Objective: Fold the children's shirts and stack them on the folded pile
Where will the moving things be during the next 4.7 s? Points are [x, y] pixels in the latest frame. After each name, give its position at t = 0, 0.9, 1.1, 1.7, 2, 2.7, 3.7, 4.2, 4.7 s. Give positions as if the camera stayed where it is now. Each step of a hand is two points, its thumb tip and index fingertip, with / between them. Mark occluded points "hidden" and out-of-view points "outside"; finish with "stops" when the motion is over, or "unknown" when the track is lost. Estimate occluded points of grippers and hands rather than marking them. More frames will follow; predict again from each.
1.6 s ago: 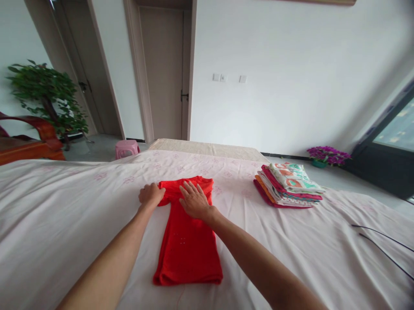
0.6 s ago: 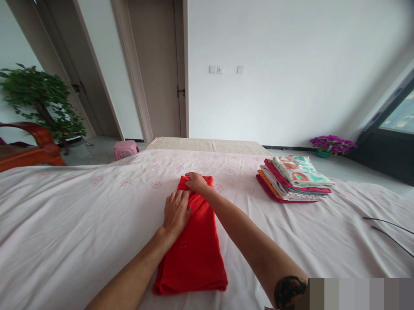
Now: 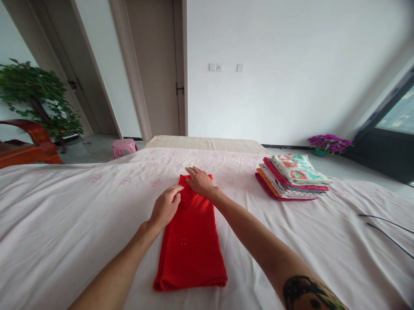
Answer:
red shirt: [191, 236] [191, 232] [191, 230] [191, 219] [190, 222] [190, 219] [190, 210] [190, 203] [189, 206]
left hand: [177, 194]/[184, 188] [161, 250]/[173, 251] [165, 249]/[173, 250] [175, 238]/[175, 239] [168, 234]/[162, 249] [160, 250]/[173, 240] [172, 206]/[172, 206] [176, 189]/[171, 185] [187, 201]/[187, 190]
right hand: [189, 180]/[186, 170] [221, 263]/[206, 259] [219, 255]/[206, 253] [211, 235]/[216, 238] [221, 229]/[224, 243] [219, 257]/[201, 239] [213, 202]/[206, 204] [210, 189]/[211, 187] [192, 199]/[192, 189]

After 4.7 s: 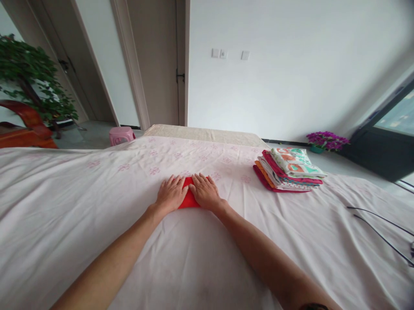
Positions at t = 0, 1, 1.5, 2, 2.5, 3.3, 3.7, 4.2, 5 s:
red shirt: [188, 195] [190, 195] [216, 199] [312, 152] [304, 154] [291, 156] [295, 159] [309, 162] [309, 162]
left hand: [186, 189]/[186, 180] [148, 184]/[149, 177] [154, 186]/[156, 184] [156, 187]/[157, 184] [156, 187]/[157, 185] [157, 188]/[158, 186] [158, 189]/[159, 186] [164, 195]/[165, 187] [137, 211]/[133, 198]
right hand: [191, 188]/[191, 179] [187, 187]/[192, 184] [224, 189]/[221, 188] [315, 148]/[318, 147] unknown

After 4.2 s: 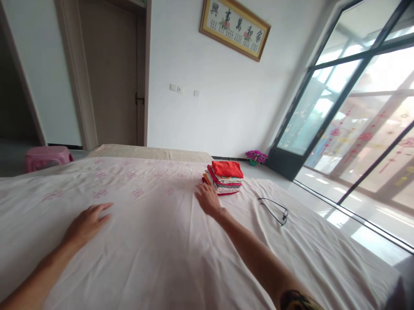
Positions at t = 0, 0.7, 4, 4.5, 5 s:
red shirt: [227, 169] [227, 169] [225, 164] [225, 164] [208, 149]
white printed shirt with coral trim: [229, 179] [229, 179] hidden hidden [202, 154]
left hand: [111, 215]/[113, 206] [72, 238]/[65, 226] unknown
right hand: [198, 192]/[198, 185] [191, 216]/[193, 206] [226, 178]/[222, 164] [224, 178]/[222, 164] [213, 168]/[216, 155]

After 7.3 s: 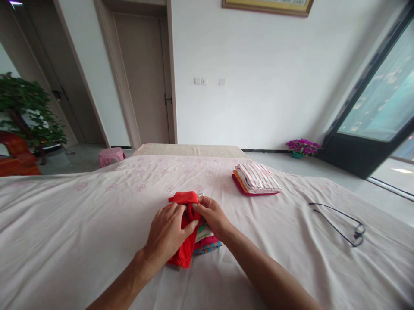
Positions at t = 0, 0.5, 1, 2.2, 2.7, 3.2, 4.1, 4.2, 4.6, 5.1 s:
red shirt: [186, 226] [111, 218] [37, 211] stops
white printed shirt with coral trim: [204, 226] [204, 226] [188, 210] hidden hidden [62, 223] [78, 220] stops
white printed shirt with lime collar: [204, 234] [204, 234] [204, 234] [204, 234] [200, 222] [188, 215] [182, 227] [177, 225] [178, 230] [165, 212]
right hand: [193, 205]/[194, 207] [213, 191]/[210, 191] [202, 211]/[200, 214] [205, 201]/[199, 198] [204, 205]/[200, 206] [199, 225]/[194, 223] [204, 210]/[198, 208] [208, 202]/[204, 201] [191, 216]/[191, 206] [211, 194]/[202, 196]

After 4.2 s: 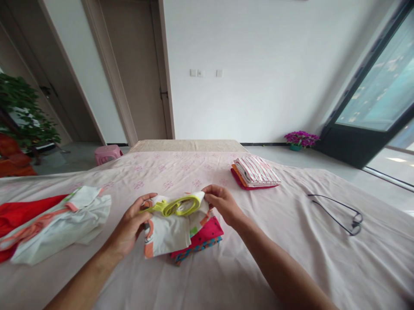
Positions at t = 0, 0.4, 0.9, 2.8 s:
white printed shirt with lime collar: [173, 224] [175, 228] [162, 208] [62, 214]
pink polka-dot shirt: [204, 234] [204, 234] [204, 234] [185, 231]
left hand: [155, 214]/[157, 197] [166, 227]/[166, 219] [112, 204]/[111, 204] [178, 216]/[183, 209]
right hand: [206, 198]/[202, 197] [190, 213]/[189, 203] [210, 189]/[201, 191] [199, 198]/[196, 201]

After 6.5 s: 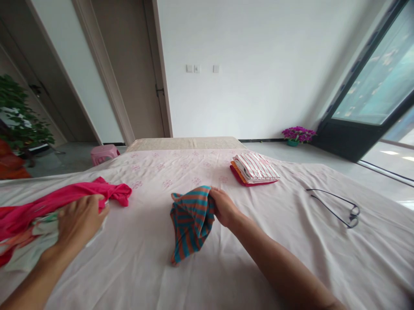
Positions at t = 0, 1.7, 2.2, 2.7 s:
pink polka-dot shirt: [65, 198] [107, 187] stops
teal and orange striped shirt: [192, 220] [178, 194] [124, 202] [65, 212]
left hand: [112, 206]/[105, 200] [133, 187]/[133, 186] unknown
right hand: [205, 191]/[202, 196] [224, 176]/[222, 177] [226, 182]/[223, 176] [250, 178]/[253, 169]

